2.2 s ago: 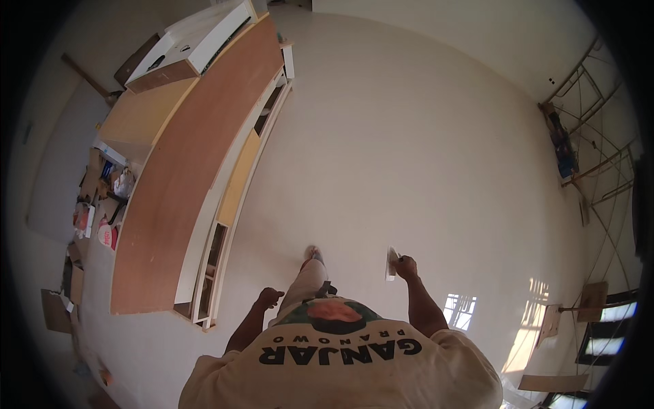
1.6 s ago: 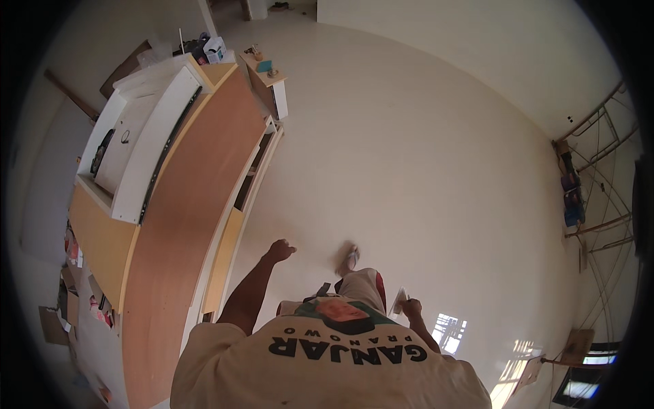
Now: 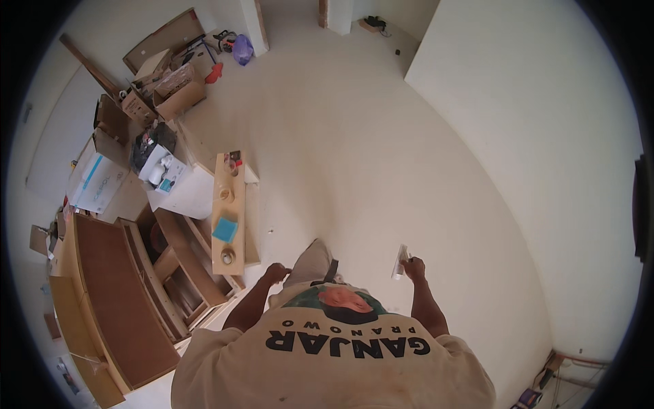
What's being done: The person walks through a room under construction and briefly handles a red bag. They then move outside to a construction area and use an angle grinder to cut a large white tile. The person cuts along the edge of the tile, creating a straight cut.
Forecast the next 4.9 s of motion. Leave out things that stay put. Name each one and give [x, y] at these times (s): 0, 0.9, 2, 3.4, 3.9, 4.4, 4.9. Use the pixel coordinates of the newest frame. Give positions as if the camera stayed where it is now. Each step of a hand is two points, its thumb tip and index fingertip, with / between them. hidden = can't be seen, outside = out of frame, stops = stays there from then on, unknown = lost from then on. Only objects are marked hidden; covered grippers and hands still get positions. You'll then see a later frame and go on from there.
white plastering scraper: [400, 262] [396, 114] [347, 21] outside outside outside outside
white cigarette: [408, 256] hidden hidden outside outside outside outside
left hand: [288, 273]/[279, 277] [318, 92]/[311, 98] [294, 21]/[290, 25] outside outside outside outside
right hand: [395, 262]/[403, 265] [395, 112]/[402, 117] [346, 19]/[351, 21] outside outside outside outside

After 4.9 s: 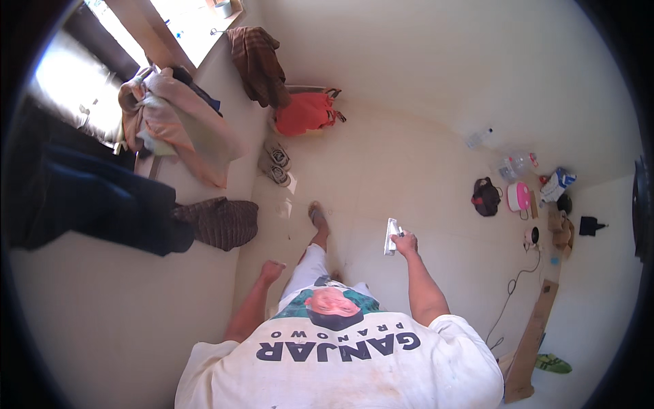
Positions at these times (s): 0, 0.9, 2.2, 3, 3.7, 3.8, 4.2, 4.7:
white plastering scraper: [391, 236] [373, 145] [329, 144] hidden hidden hidden hidden [360, 133]
white cigarette: [401, 231] [375, 121] [325, 116] [337, 115] [347, 115] [358, 117] [346, 126] [323, 212]
left hand: [285, 265]/[281, 267] [314, 120]/[305, 122] [304, 112]/[303, 115] [312, 112]/[310, 114] [310, 151]/[301, 155] [315, 176]/[305, 182] [363, 240]/[365, 245] [368, 312]/[369, 313]
right hand: [391, 237]/[400, 236] [372, 125]/[379, 125] [326, 117]/[327, 118] [311, 115]/[313, 115] [347, 118]/[352, 119] [358, 122]/[363, 123] [349, 126]/[352, 125] [326, 209]/[327, 208]

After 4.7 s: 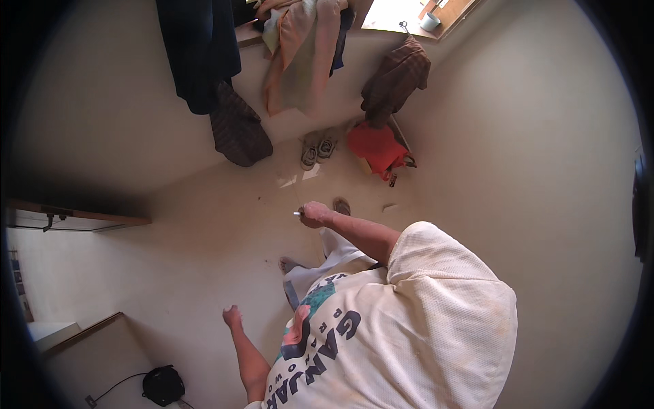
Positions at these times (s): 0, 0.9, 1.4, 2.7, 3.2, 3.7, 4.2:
white cigarette: [297, 214] [408, 221] [387, 209] [382, 151] [395, 217] [328, 217] [215, 232]
left hand: [235, 303]/[235, 305] [368, 199]/[363, 191] [388, 152]/[394, 146] [375, 149]/[371, 140] [339, 274]/[322, 271] [232, 284]/[230, 268] unknown
right hand: [301, 215]/[303, 216] [403, 222]/[407, 226] [382, 206]/[388, 213] [381, 149]/[382, 150] [395, 222]/[396, 222] [331, 225]/[335, 224] [224, 245]/[233, 238]

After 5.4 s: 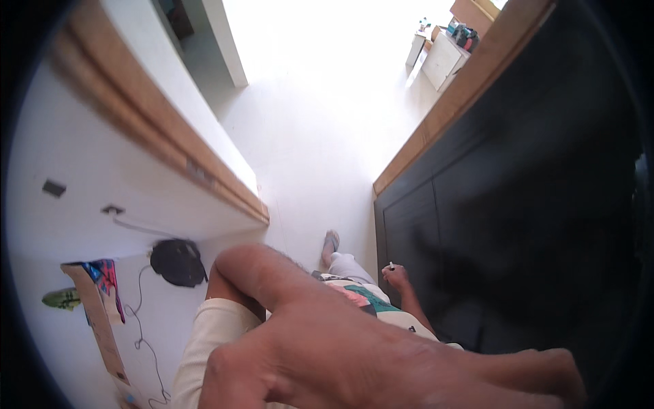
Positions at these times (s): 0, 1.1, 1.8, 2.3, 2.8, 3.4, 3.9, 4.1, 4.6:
white cigarette: [391, 266] hidden [383, 36] [383, 60] [402, 14] [411, 17] [434, 12] [441, 12] [454, 22]
left hand: outside outside outside outside outside outside outside outside/[400, 0] [438, 1]/[436, 2]
right hand: [384, 271]/[384, 274] [379, 143]/[382, 147] [379, 37]/[380, 40] [381, 59]/[383, 62] [401, 13]/[402, 16] [409, 15]/[410, 18] [432, 10]/[432, 13] [439, 10]/[439, 12] [452, 20]/[453, 22]

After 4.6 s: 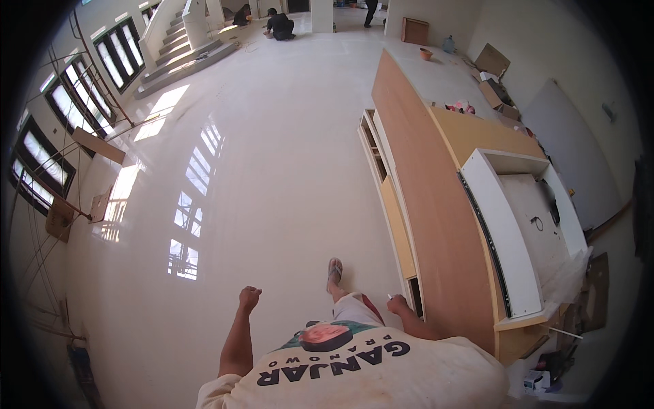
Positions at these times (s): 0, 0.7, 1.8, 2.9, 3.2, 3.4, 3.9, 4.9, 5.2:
white cigarette: [390, 297] [353, 147] [361, 70] [369, 38] [370, 35] [370, 33] hidden hidden [380, 15]
left hand: [261, 291]/[258, 292] [269, 203]/[268, 207] [299, 86]/[297, 89] [323, 44]/[320, 45] [331, 38]/[328, 39] [334, 29]/[332, 31] [344, 21]/[342, 22] [352, 16]/[351, 17] [354, 14]/[354, 15]
right hand: [387, 302]/[391, 302] [353, 149]/[357, 153] [359, 70]/[361, 73] [368, 38]/[370, 40] [369, 34]/[371, 36] [369, 33]/[370, 34] [374, 28]/[374, 29] [381, 26]/[382, 27] [379, 15]/[380, 16]

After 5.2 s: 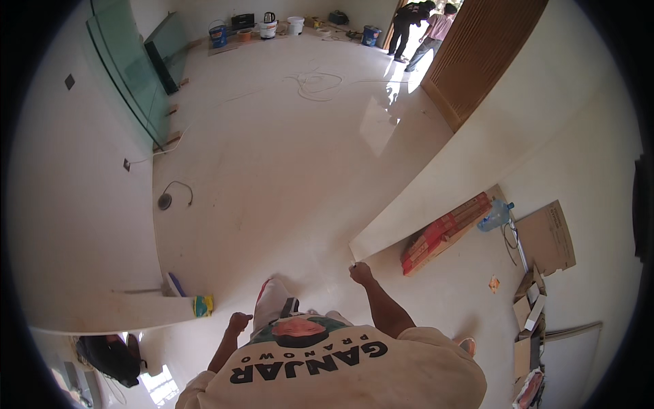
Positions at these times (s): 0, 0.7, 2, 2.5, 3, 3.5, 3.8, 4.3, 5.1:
white cigarette: [355, 264] [351, 223] hidden [404, 78] [412, 73] [424, 74] [430, 59] [431, 53] [454, 61]
left hand: [254, 321]/[254, 320] [248, 160]/[242, 166] [342, 69]/[337, 71] [353, 62]/[348, 63] [373, 51]/[369, 52] [391, 47]/[387, 48] [393, 46]/[390, 47] [408, 40]/[406, 41] [428, 51]/[426, 51]
right hand: [353, 269]/[358, 274] [352, 227]/[353, 230] [386, 115]/[387, 119] [403, 77]/[404, 80] [409, 71]/[410, 74] [421, 72]/[421, 75] [428, 57]/[428, 59] [429, 51]/[428, 53] [453, 60]/[452, 61]

